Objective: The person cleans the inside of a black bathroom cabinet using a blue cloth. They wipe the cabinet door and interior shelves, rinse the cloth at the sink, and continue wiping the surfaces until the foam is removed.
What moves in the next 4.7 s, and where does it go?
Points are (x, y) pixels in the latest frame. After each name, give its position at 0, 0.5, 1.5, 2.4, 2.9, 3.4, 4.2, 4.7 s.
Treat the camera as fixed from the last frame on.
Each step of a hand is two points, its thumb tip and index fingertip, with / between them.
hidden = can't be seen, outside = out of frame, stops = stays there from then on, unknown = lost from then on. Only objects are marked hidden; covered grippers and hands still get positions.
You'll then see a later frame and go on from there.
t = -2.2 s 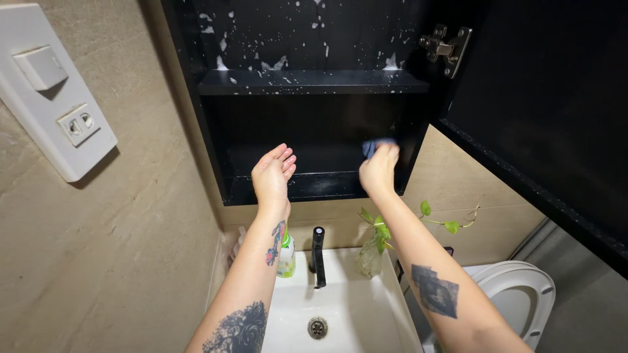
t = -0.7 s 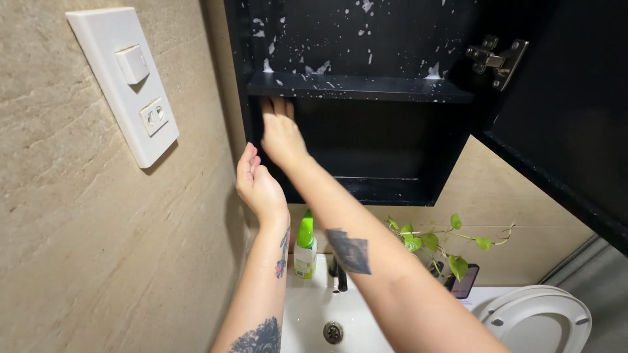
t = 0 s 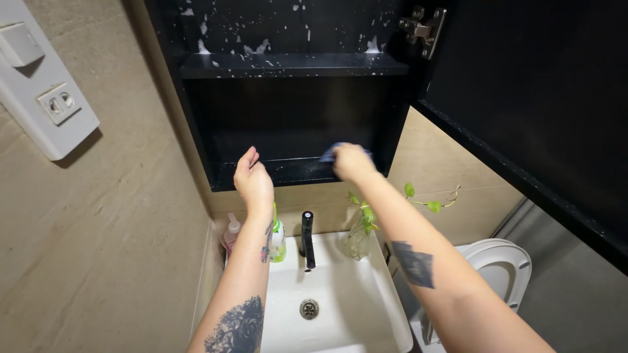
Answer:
blue cloth: (336, 153) (254, 159) (228, 160) (364, 149) (378, 125) (404, 89) (391, 107) (383, 149)
left hand: (256, 165)/(252, 148) (260, 189)/(257, 187) (224, 198)/(227, 186) (346, 140)/(354, 138) (379, 117)/(375, 110) (396, 97)/(403, 85) (387, 103)/(398, 92) (384, 144)/(389, 134)
right hand: (340, 161)/(334, 156) (261, 170)/(249, 162) (240, 170)/(226, 163) (372, 137)/(366, 132) (410, 119)/(417, 113) (412, 119)/(412, 109) (410, 119)/(410, 110) (410, 124)/(409, 110)

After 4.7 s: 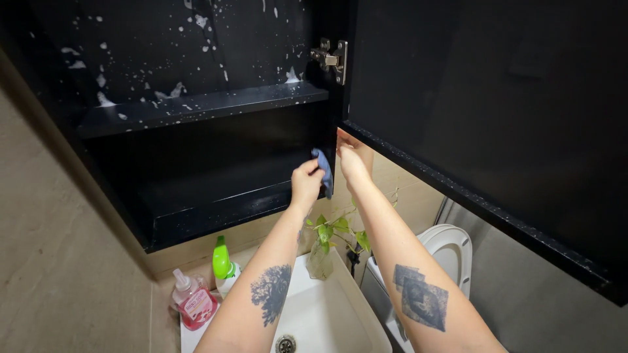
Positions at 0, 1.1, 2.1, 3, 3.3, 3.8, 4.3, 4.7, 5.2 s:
blue cloth: (323, 171) (319, 145) (330, 154) (319, 159) (316, 201) (244, 212) (273, 201) (176, 229) (305, 183)
left hand: (322, 166)/(325, 155) (315, 132)/(319, 132) (326, 144)/(328, 144) (314, 147)/(315, 149) (318, 189)/(315, 189) (231, 206)/(234, 190) (142, 238)/(121, 232) (145, 236)/(134, 236) (149, 238)/(134, 237)
right hand: (341, 143)/(337, 130) (338, 141)/(335, 131) (341, 144)/(336, 129) (342, 149)/(336, 129) (342, 155)/(336, 134) (247, 195)/(241, 192) (277, 200)/(277, 200) (187, 235)/(172, 230) (303, 192)/(299, 187)

